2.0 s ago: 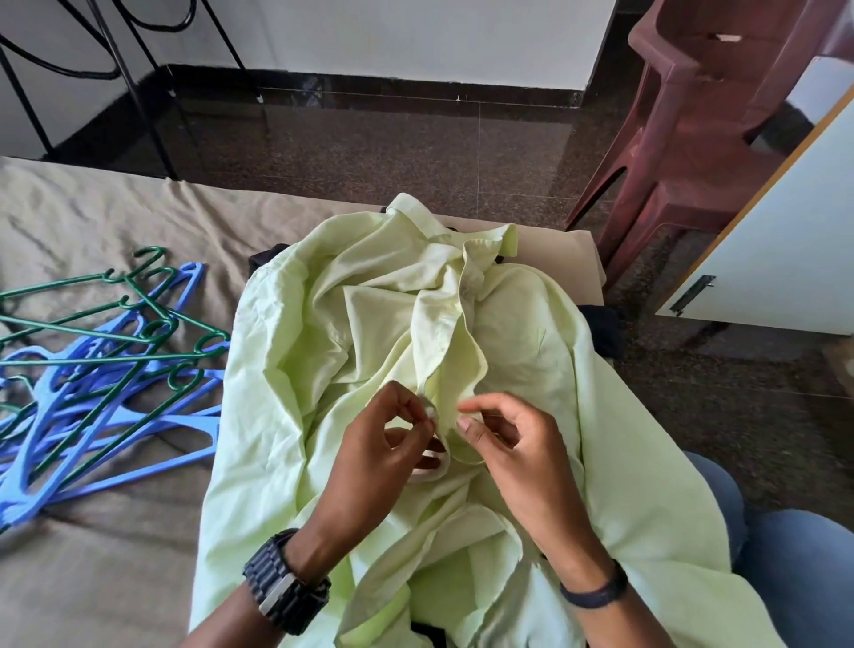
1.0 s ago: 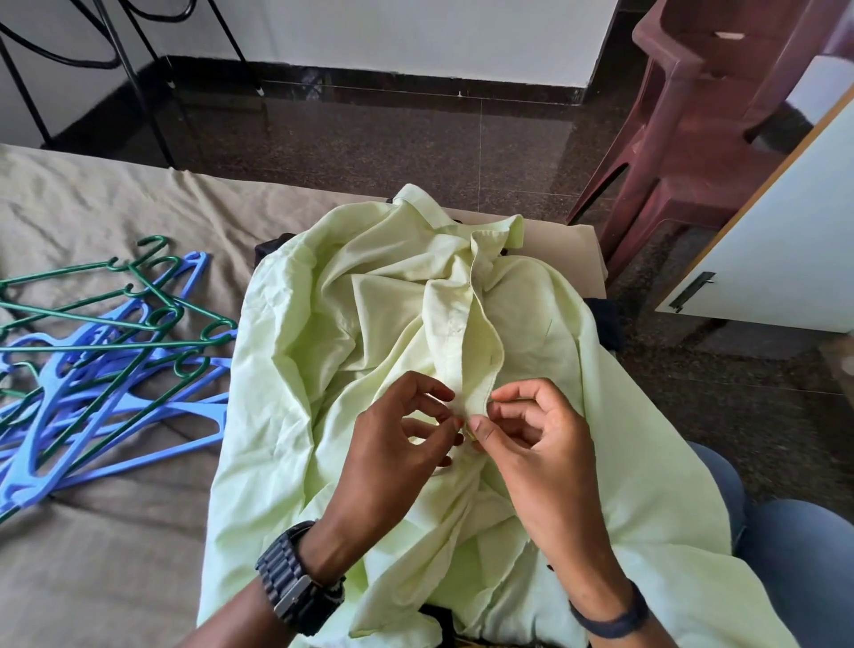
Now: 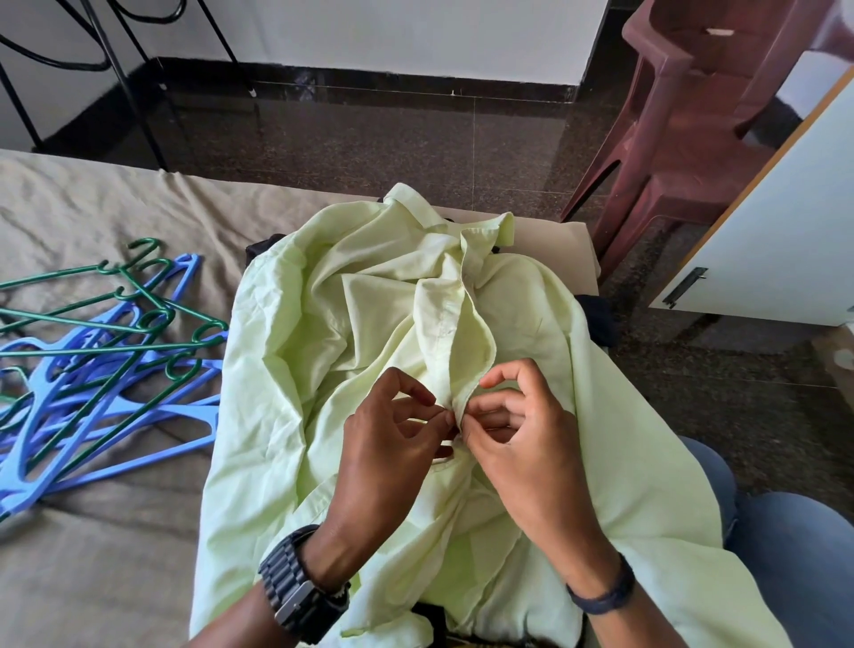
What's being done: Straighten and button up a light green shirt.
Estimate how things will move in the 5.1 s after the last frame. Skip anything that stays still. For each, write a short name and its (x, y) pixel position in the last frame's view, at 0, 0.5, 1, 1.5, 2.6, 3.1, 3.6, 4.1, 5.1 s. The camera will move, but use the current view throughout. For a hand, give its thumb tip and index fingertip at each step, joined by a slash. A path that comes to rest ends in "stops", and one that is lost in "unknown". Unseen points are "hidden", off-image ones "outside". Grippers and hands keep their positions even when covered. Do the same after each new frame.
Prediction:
light green shirt: (440, 394) (449, 394) (468, 349) (458, 377) (457, 385) (469, 400) (472, 412) (470, 416) (480, 408)
left hand: (451, 413)/(431, 407) (468, 376)/(450, 358) (521, 250)/(523, 230) (490, 334)/(491, 315) (484, 346)/(488, 342) (526, 365)/(526, 358) (528, 384)/(530, 370) (526, 388)/(523, 374) (535, 378)/(525, 354)
right hand: (459, 417)/(478, 391) (474, 387)/(502, 363) (538, 232)/(549, 220) (511, 354)/(501, 345) (516, 371)/(525, 354) (539, 377)/(531, 378) (533, 388)/(538, 381) (527, 399)/(533, 391) (537, 391)/(537, 384)

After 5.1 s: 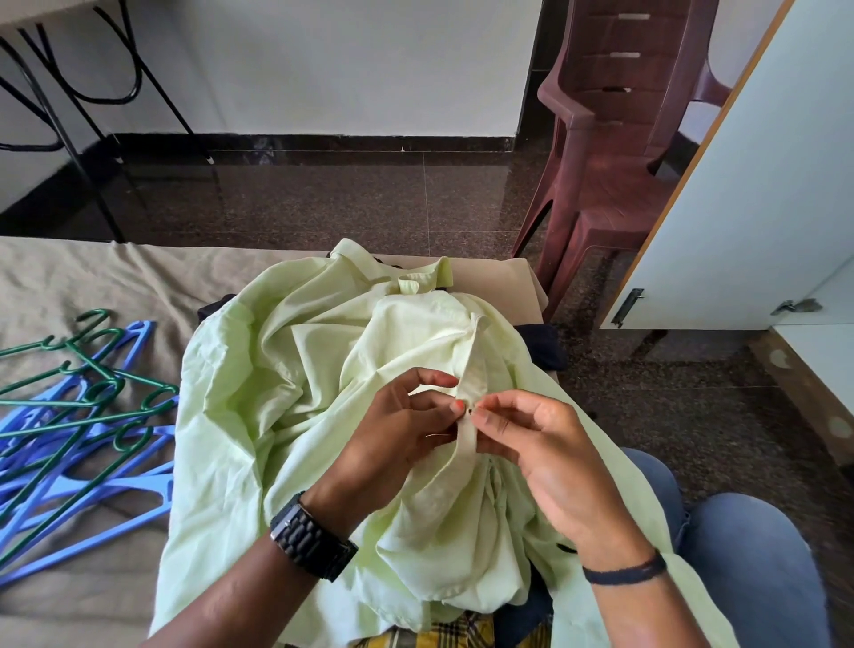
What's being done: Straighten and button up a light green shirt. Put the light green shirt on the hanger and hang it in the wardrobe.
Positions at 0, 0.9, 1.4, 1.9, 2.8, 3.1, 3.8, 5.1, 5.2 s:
light green shirt: (420, 441) (409, 424) (410, 430) (412, 439) (402, 436) (402, 437) (401, 426) (385, 376) (385, 376)
left hand: (467, 407)/(459, 385) (440, 494)/(467, 465) (440, 431)/(432, 443) (426, 421)/(428, 421) (428, 538)/(436, 512) (427, 539)/(431, 517) (369, 456)/(391, 449) (90, 444)/(77, 443) (96, 432)/(78, 422)
right hand: (469, 418)/(470, 412) (467, 478)/(498, 428) (482, 503)/(498, 465) (521, 495)/(487, 405) (469, 555)/(437, 571) (438, 575)/(430, 537) (415, 507)/(377, 478) (168, 400)/(173, 392) (165, 403)/(177, 376)

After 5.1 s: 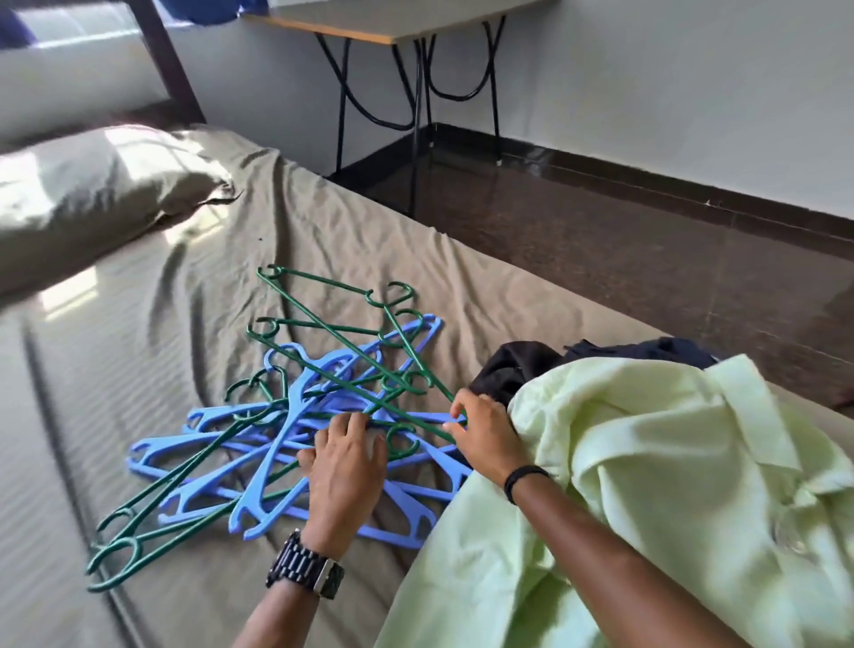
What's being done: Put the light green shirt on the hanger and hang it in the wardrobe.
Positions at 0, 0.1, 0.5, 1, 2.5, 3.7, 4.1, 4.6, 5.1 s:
light green shirt: (667, 521) (667, 521) (667, 521) (667, 521) (688, 548) (723, 509) (699, 528) (669, 520) (647, 528)
green plastic hanger: (363, 363) (364, 374) (382, 394) (468, 415) outside (836, 417) (746, 392) (724, 398) (712, 397)
left hand: (376, 431)/(364, 420) (384, 423)/(374, 402) (356, 393)/(348, 389) (444, 436)/(451, 426) (707, 363)/(714, 349) outside (725, 280)/(783, 284) (692, 282)/(772, 277) (764, 294)/(736, 312)
right hand: (442, 421)/(450, 415) (440, 424)/(458, 400) (444, 437)/(440, 436) (612, 489)/(588, 483) outside outside outside outside/(844, 446) (834, 475)/outside

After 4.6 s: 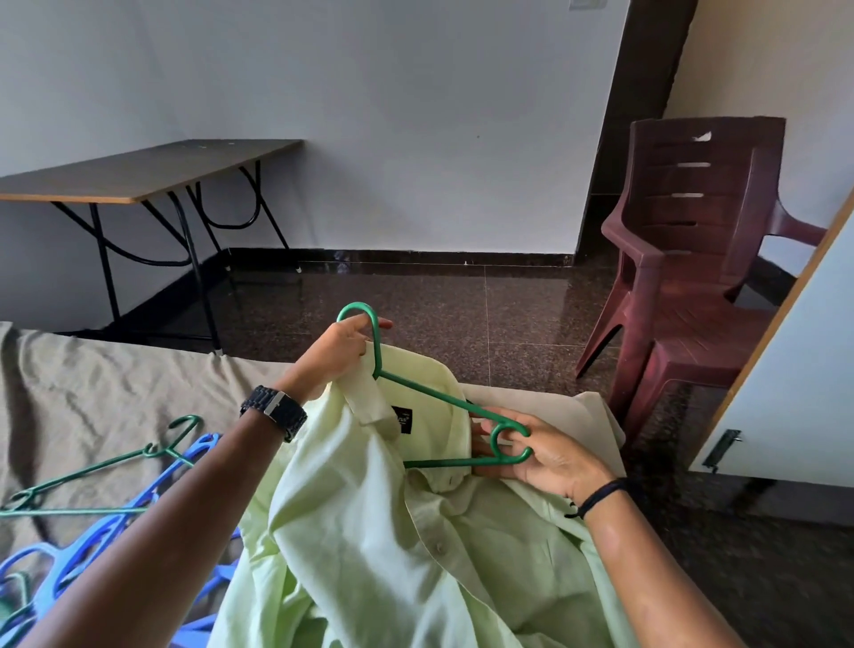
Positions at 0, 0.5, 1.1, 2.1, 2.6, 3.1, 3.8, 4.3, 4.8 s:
light green shirt: (414, 521) (408, 537) (421, 521) (454, 470) (452, 481) (429, 502) (430, 529) (448, 530) (439, 524)
green plastic hanger: (394, 417) (391, 419) (378, 388) (468, 321) (473, 326) (458, 360) (473, 399) (474, 413) (469, 404)
left hand: (356, 347)/(394, 330) (392, 342)/(381, 358) (373, 325)/(342, 340) (485, 260)/(447, 274) (462, 284)/(446, 277) (356, 370)/(337, 392) (357, 400)/(362, 388) (455, 406)/(443, 415) (461, 403)/(453, 409)
right hand: (481, 440)/(467, 417) (485, 436)/(497, 423) (507, 400)/(497, 411) (505, 367)/(475, 361) (489, 322)/(492, 320) (483, 348)/(491, 362) (495, 392)/(504, 401) (523, 382)/(548, 410) (484, 408)/(488, 398)

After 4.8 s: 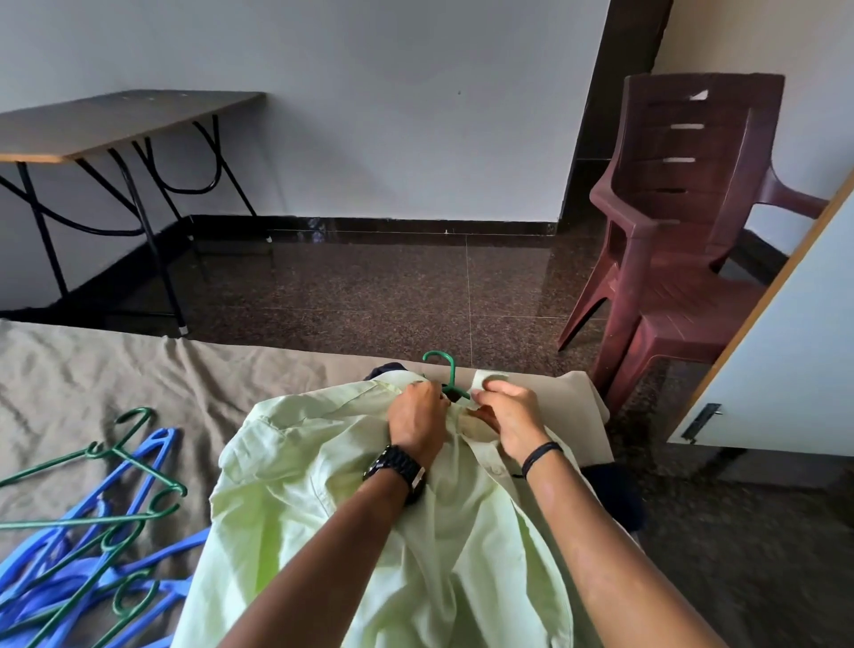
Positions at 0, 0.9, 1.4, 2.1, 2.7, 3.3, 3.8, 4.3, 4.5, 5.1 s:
light green shirt: (420, 528) (427, 528) (428, 529) (430, 532) (429, 532) (432, 534) (431, 531) (431, 525) (425, 525) (419, 495)
left hand: (444, 393)/(435, 398) (445, 396)/(452, 407) (443, 403)/(448, 412) (445, 400)/(451, 408) (456, 412)/(450, 408) (446, 409)/(449, 407) (449, 411)/(449, 415) (441, 409)/(448, 410) (440, 405)/(444, 403) (414, 359)/(393, 349)
right hand: (469, 397)/(473, 386) (459, 399)/(468, 386) (457, 401)/(466, 390) (458, 406)/(464, 398) (451, 405)/(465, 394) (450, 408)/(463, 396) (463, 406)/(467, 393) (462, 405)/(467, 391) (456, 397)/(469, 387) (455, 361)/(462, 373)

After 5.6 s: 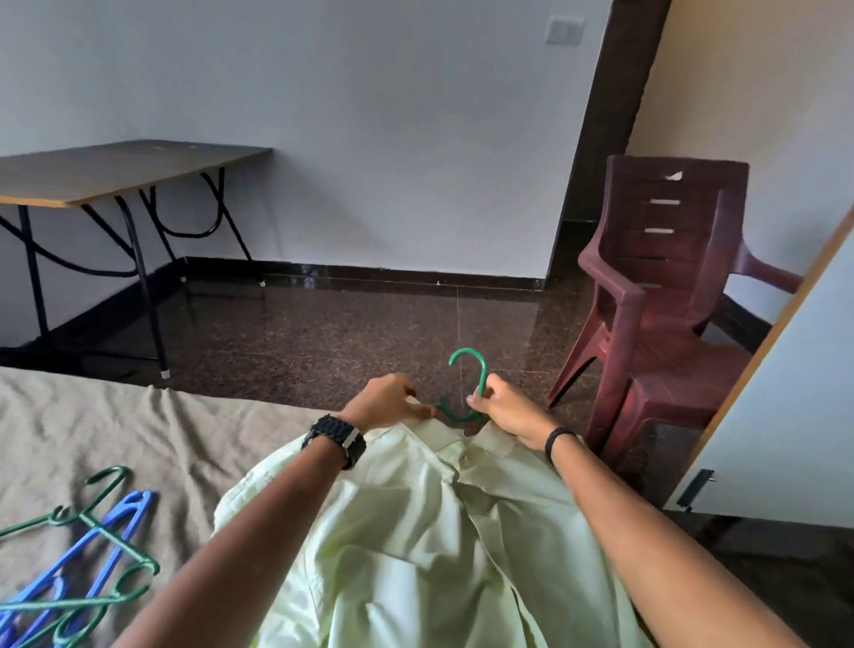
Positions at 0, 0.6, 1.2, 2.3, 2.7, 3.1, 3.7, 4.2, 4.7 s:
light green shirt: (440, 548) (566, 386) (803, 173) (831, 140) (847, 115) outside (815, 136) outside (849, 146)
green plastic hanger: (470, 421) (680, 131) outside hidden hidden hidden outside hidden hidden
left hand: (434, 410)/(415, 407) (483, 178)/(427, 202) outside outside outside outside outside outside outside
right hand: (466, 397)/(474, 402) (673, 84)/(683, 78) unknown

